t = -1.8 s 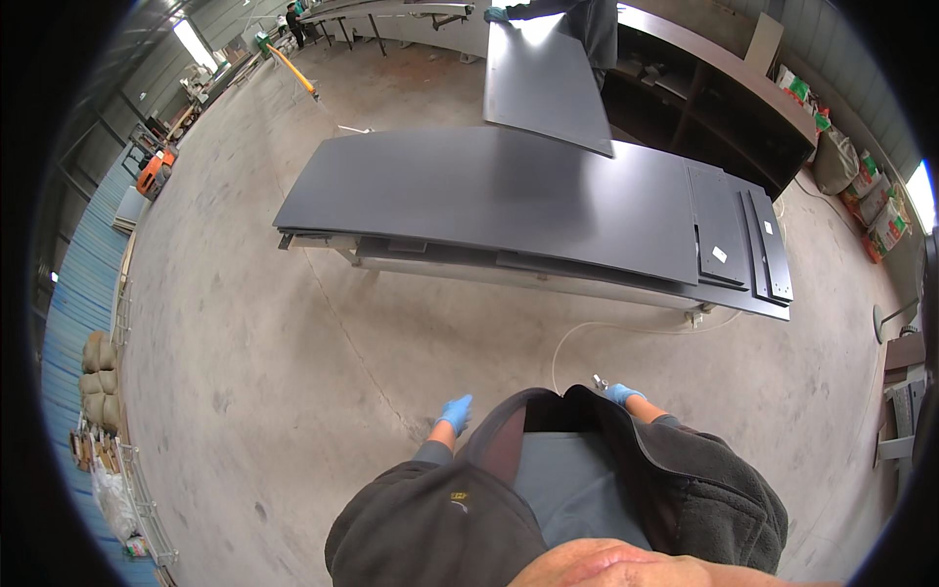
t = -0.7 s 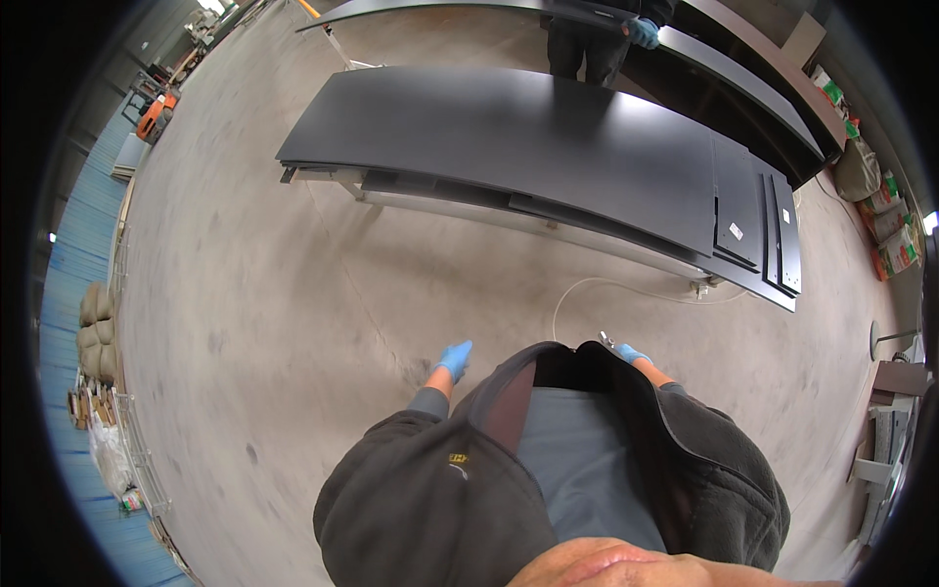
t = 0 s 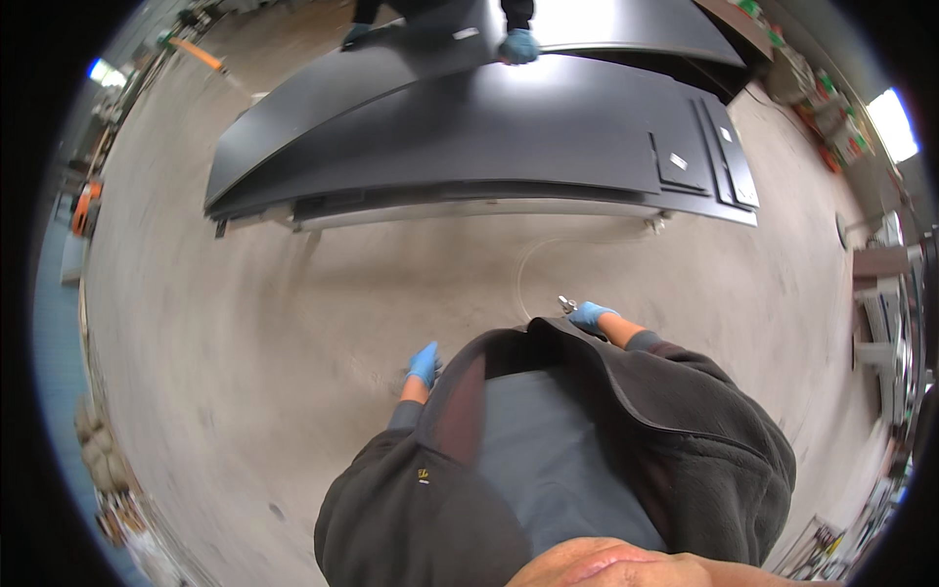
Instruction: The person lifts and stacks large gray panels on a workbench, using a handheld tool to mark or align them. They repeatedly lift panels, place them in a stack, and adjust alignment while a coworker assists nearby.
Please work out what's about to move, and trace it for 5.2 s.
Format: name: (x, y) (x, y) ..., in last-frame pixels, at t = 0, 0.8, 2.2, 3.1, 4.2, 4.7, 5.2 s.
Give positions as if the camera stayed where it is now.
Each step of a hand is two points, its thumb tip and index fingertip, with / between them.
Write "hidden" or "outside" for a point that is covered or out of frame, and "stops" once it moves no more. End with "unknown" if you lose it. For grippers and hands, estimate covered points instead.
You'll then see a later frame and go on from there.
metal air blow gun with orange trigger: (569, 307) (524, 276) (274, 171) (258, 174) (238, 143) (263, 153) (336, 153)
left hand: (435, 338)/(437, 345) (429, 330)/(431, 337) (304, 198)/(307, 213) (225, 193)/(217, 196) (222, 171)/(218, 187) (257, 133)/(245, 133) (321, 185)/(328, 173)
right hand: (568, 320)/(577, 328) (523, 294)/(531, 292) (272, 173)/(284, 177) (254, 176)/(262, 180) (236, 143)/(238, 149) (258, 157)/(261, 162) (329, 153)/(328, 164)

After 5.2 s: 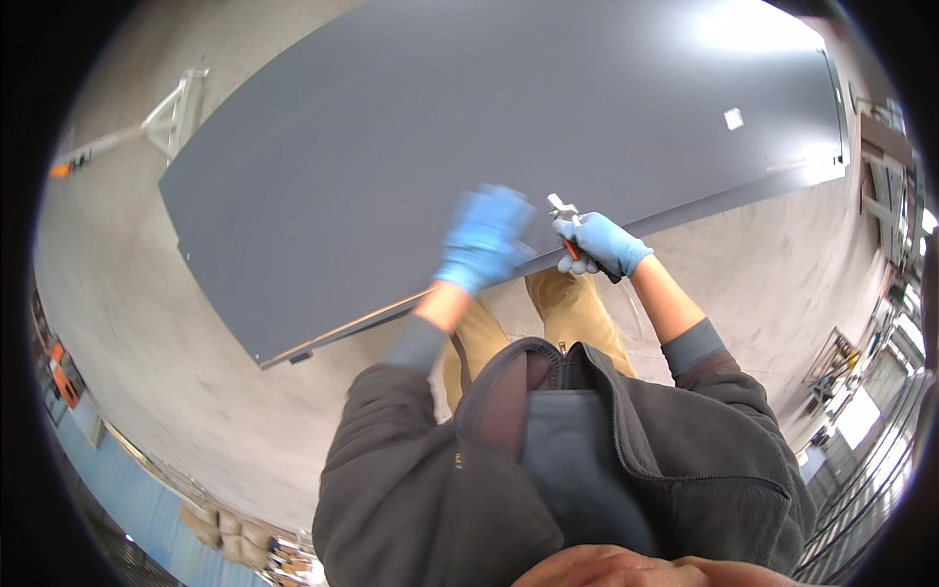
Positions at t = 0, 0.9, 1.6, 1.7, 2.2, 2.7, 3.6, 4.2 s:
metal air blow gun with orange trigger: (568, 222) (676, 138) (773, 115) (787, 115) (806, 149) (825, 153) (821, 164) (812, 162)
left hand: (506, 251)/(501, 224) (592, 44)/(550, 11) (664, 24)/(625, 8) (728, 45)/(705, 14) (760, 177)/(760, 143) (770, 162)/(763, 129) (795, 168)/(778, 147) (776, 166)/(756, 144)
right hand: (554, 226)/(562, 248) (683, 129)/(690, 155) (771, 112)/(769, 129) (785, 113)/(780, 127) (799, 143)/(795, 154) (824, 151)/(819, 160) (820, 168)/(818, 177) (814, 171)/(810, 175)

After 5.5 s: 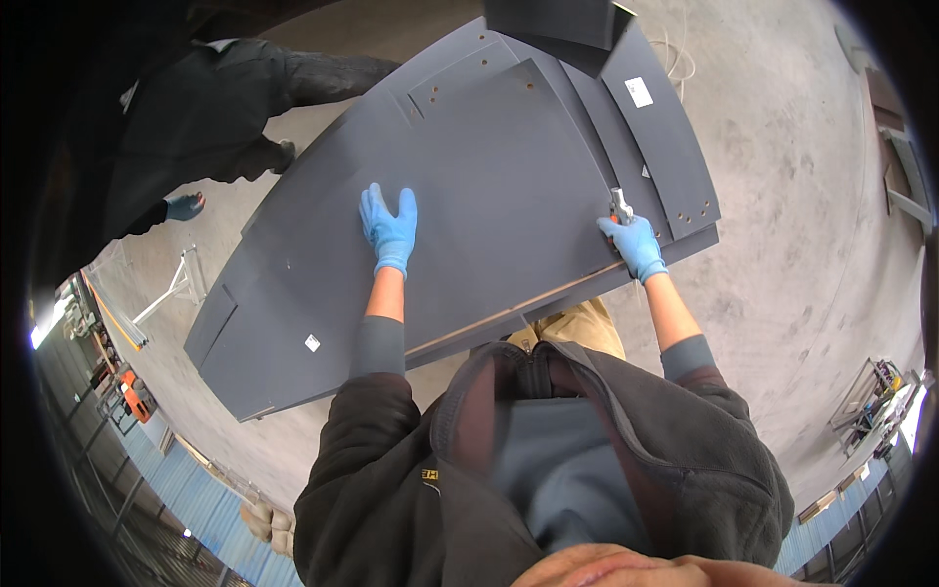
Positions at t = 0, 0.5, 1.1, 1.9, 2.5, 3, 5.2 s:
metal air blow gun with orange trigger: (621, 213) (645, 238) (643, 248) (610, 210) (538, 131) (541, 157) (654, 101)
long wide gray panel: (359, 279) (352, 295) (356, 298) (365, 273) (354, 273) stops
left hand: (409, 193)/(373, 186) (399, 202)/(352, 193) (410, 201)/(364, 188) (465, 205)/(420, 176) unknown
right hand: (600, 221)/(607, 231) (621, 248)/(629, 262) (620, 257)/(627, 270) (594, 220)/(602, 230) (534, 156)/(545, 176) (541, 189)/(552, 206) (643, 112)/(644, 119)

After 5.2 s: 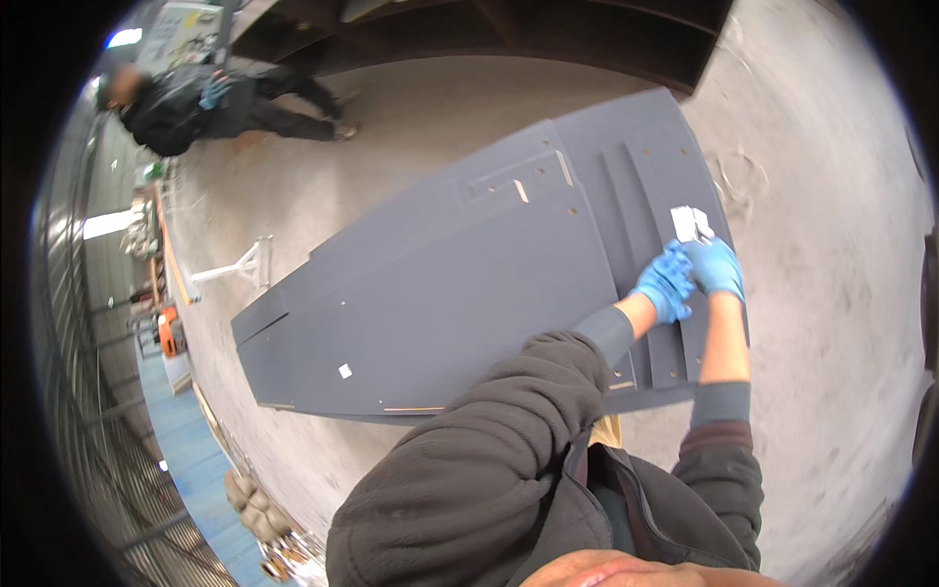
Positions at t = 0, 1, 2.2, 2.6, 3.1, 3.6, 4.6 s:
metal air blow gun with orange trigger: (703, 235) (733, 273) (725, 284) (726, 285) (725, 286) (736, 273) (741, 360)
narrow gray panel with edge groove: hidden (478, 59) (629, 239) (623, 229) (602, 229) (602, 232) (615, 253)
left hand: (694, 303)/(701, 275) (503, 145)/(471, 151) (664, 281)/(656, 242) (597, 139)/(572, 123) (550, 116)/(513, 103) (535, 116)/(528, 102) (527, 111)/(525, 99)
right hand: (688, 247)/(691, 252) (719, 282)/(727, 287) (712, 291)/(721, 294) (712, 291)/(722, 296) (711, 292)/(722, 296) (720, 279)/(729, 284) (724, 357)/(731, 365)

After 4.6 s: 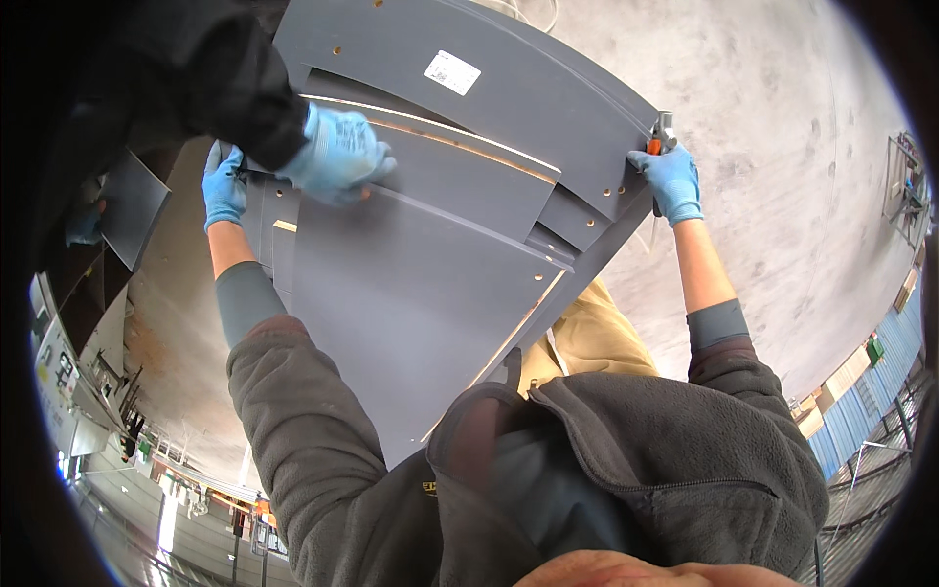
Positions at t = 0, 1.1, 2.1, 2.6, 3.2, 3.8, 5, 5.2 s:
metal air blow gun with orange trigger: (662, 136) (688, 127) (628, 75) (486, 7) (570, 21) (629, 95) (598, 140) (567, 126)
narrow gray panel with edge groove: (423, 169) (394, 163) (495, 204) stops
left hand: (234, 147)/(226, 138) (259, 173)/(236, 144) (229, 203)/(232, 188) (365, 248)/(306, 255) (315, 259)/(282, 267) (153, 346)/(160, 368) (316, 305)/(273, 316) (405, 242)/(342, 224)
right hand: (639, 150)/(654, 149) (657, 135)/(663, 130) (614, 94)/(623, 88) (497, 27)/(501, 18) (559, 43)/(565, 41) (610, 108)/(614, 107) (592, 157)/(595, 140) (565, 148)/(574, 140)

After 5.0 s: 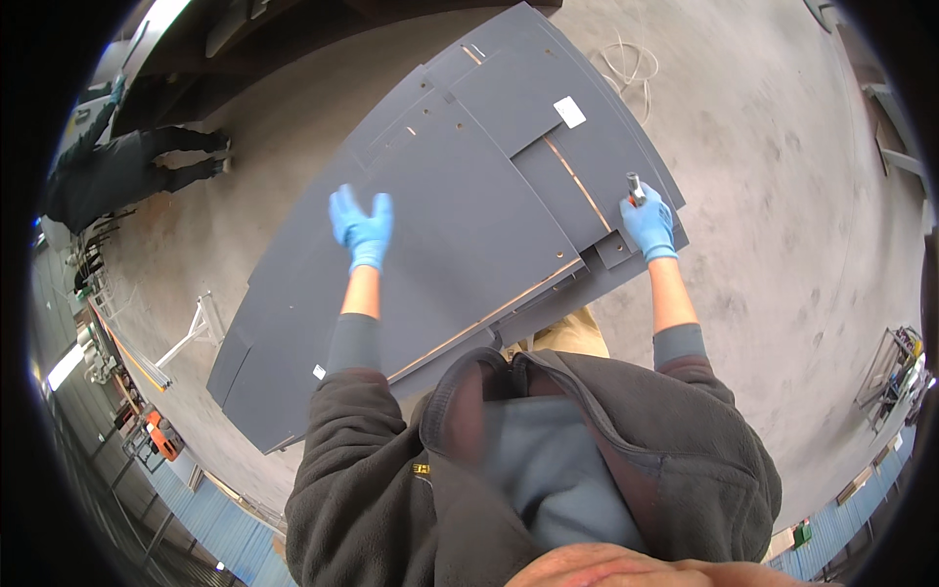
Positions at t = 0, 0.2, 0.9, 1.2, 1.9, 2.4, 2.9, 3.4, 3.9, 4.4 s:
metal air blow gun with orange trigger: (635, 192) (620, 174) (609, 183) (608, 185) (606, 190) (589, 235) (588, 155) (637, 240) (654, 297) (659, 288)
small gray panel with central groove: hidden hidden hidden hidden hidden (430, 151) (475, 175) (531, 199) (621, 206) (618, 197)
left hand: (385, 197)/(345, 185) (478, 192)/(448, 153) (466, 161)/(426, 136) (441, 159)/(397, 151) (332, 261)/(356, 248) (334, 332)/(358, 310) (398, 240)/(388, 239) (473, 207)/(433, 202) (562, 136)/(539, 104) (576, 148)/(556, 104)
right hand: (627, 200)/(633, 193) (613, 186)/(620, 186) (605, 194)/(611, 192) (603, 195)/(610, 189) (594, 199)/(602, 200) (575, 246)/(583, 247) (570, 178)/(582, 176) (612, 242)/(616, 242) (632, 293)/(636, 292) (641, 279)/(645, 278)

